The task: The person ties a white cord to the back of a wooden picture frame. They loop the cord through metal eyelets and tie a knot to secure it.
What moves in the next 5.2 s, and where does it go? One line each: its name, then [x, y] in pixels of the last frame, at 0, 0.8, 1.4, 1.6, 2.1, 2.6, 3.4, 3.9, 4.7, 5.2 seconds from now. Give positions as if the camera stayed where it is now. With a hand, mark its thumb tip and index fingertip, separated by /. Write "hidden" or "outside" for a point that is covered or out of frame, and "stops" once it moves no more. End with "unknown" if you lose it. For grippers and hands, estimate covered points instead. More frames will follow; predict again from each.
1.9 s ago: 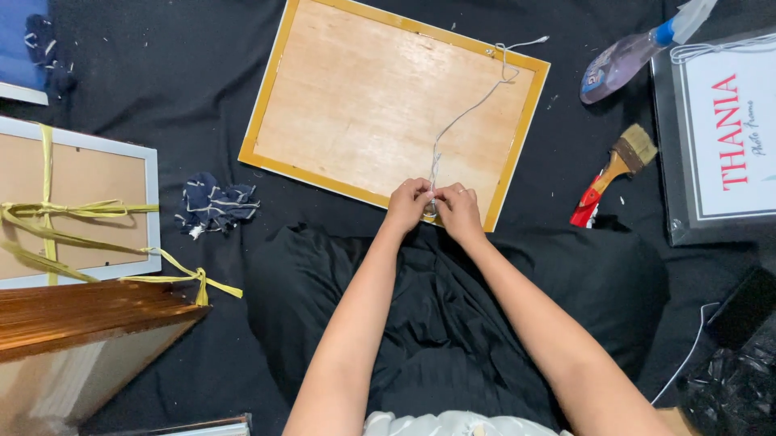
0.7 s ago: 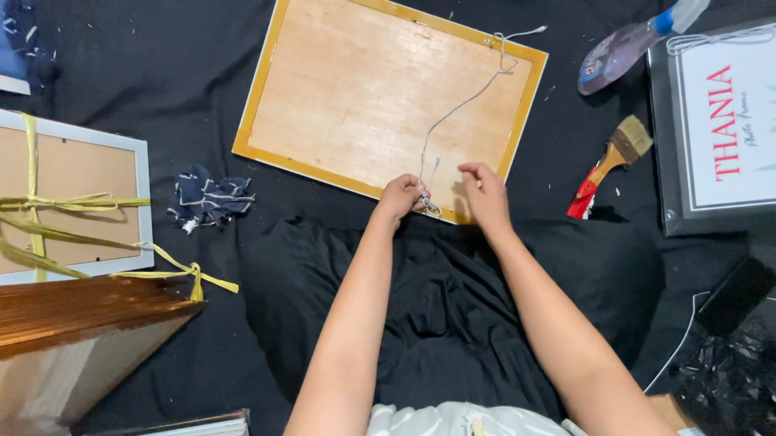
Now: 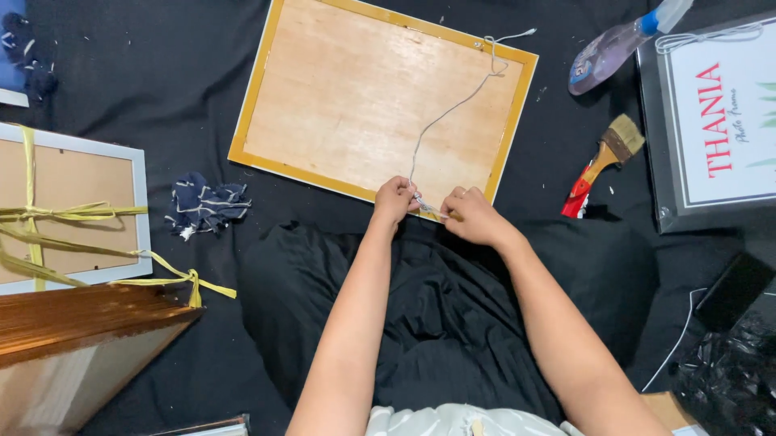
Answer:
right hand: [441, 218]/[447, 215] [424, 205]/[426, 203] [477, 151]/[482, 134] [436, 187]/[436, 171] [424, 199]/[424, 194] [428, 197]/[430, 187] [426, 199]/[419, 196] [424, 200]/[428, 201] [420, 202]/[425, 189] [425, 194]/[425, 190]

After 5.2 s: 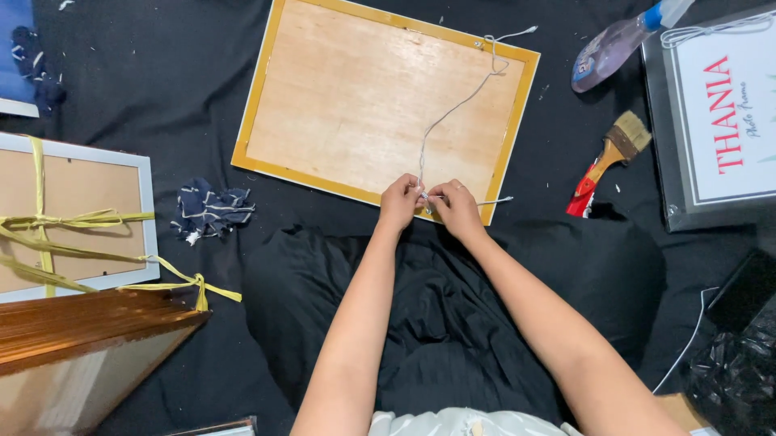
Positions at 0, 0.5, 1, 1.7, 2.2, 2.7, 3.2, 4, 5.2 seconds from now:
right hand: [430, 199]/[430, 195] [429, 200]/[429, 198] [428, 195]/[428, 193] [423, 188]/[423, 184] [423, 193]/[424, 193] [420, 201]/[422, 194] [433, 186]/[434, 197] [433, 223]/[430, 187] [428, 203]/[428, 202]

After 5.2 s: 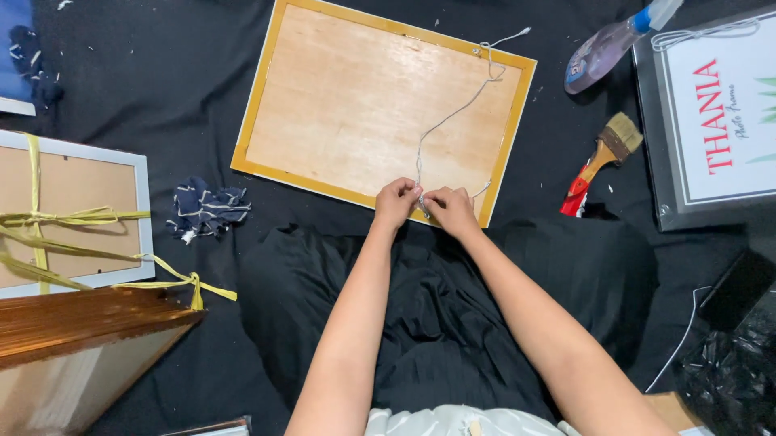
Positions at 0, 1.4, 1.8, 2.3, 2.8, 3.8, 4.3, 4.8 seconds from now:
white cord: [421, 139] [419, 140] [420, 136] [421, 136] [424, 139] [425, 132] [416, 115] [413, 112]
wooden picture frame with yellow border: [384, 107] [384, 107] [384, 107] [384, 107] [384, 107] [380, 98] [377, 84] [375, 82]
left hand: [421, 189]/[419, 189] [417, 186]/[419, 187] [418, 185]/[419, 186] [418, 184]/[419, 184] [421, 186]/[423, 186] [421, 180]/[424, 178] [419, 161]/[421, 161] [416, 160]/[419, 158]
right hand: [424, 201]/[423, 199] [447, 186]/[449, 200] [430, 197]/[429, 192] [430, 201]/[434, 198] [433, 198]/[436, 194] [415, 204]/[422, 194] [418, 180]/[422, 175] [424, 182]/[423, 176]

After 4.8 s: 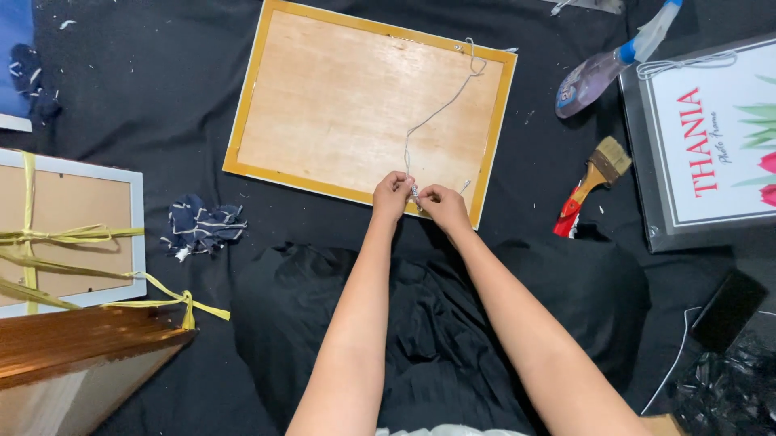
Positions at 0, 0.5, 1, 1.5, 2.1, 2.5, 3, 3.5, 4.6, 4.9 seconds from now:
white cord: [409, 133] [409, 136] [413, 136] [406, 110] stops
wooden picture frame with yellow border: [371, 105] [372, 107] [372, 107] [364, 88] stops
left hand: [411, 179]/[414, 178] [413, 181]/[415, 179] [420, 180]/[421, 181] [416, 153]/[418, 154] stops
right hand: [419, 202]/[417, 196] [412, 206]/[422, 193] [424, 201]/[428, 200] [427, 168]/[431, 180] [421, 159]/[424, 172] [453, 153]/[453, 138] [421, 175]/[427, 176] stops

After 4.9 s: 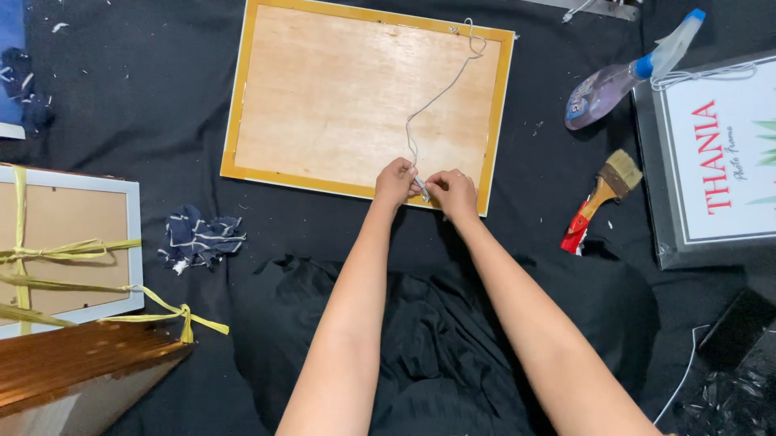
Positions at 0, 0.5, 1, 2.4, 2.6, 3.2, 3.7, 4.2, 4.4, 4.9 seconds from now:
right hand: [426, 185]/[428, 184] [424, 188]/[424, 190] [423, 193]/[423, 192] [428, 185]/[426, 183] [429, 187]/[431, 185] [416, 199]/[424, 196] [428, 185]/[429, 186] [425, 189]/[425, 191] [414, 202]/[422, 193] [430, 190]/[432, 192]

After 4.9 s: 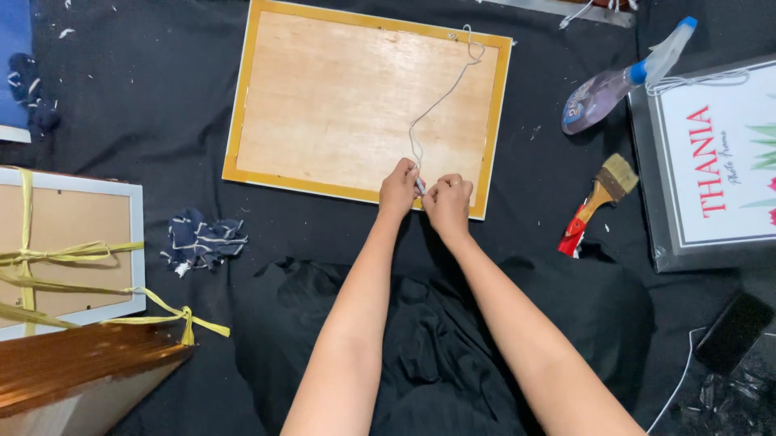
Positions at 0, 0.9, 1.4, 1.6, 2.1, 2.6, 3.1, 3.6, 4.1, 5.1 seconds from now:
white cord: [410, 128] [405, 123] [408, 126] [410, 132] [410, 129] [410, 128] [410, 127] [413, 126] [420, 126] [430, 131]
left hand: [415, 170]/[420, 173] [411, 170]/[414, 171] [414, 171]/[416, 172] [417, 173]/[418, 173] [409, 166]/[419, 171] [410, 163]/[417, 169] [355, 162]/[361, 170] [433, 175]/[427, 174] [416, 172]/[424, 170] [424, 174]/[428, 169]
right hand: [431, 195]/[433, 197] [437, 185]/[441, 197] [422, 197]/[430, 198] [424, 197]/[427, 196] [421, 189]/[422, 186] [422, 189]/[420, 184] [424, 185]/[424, 178] [424, 183]/[423, 177] [424, 182]/[423, 177] [425, 190]/[422, 192]

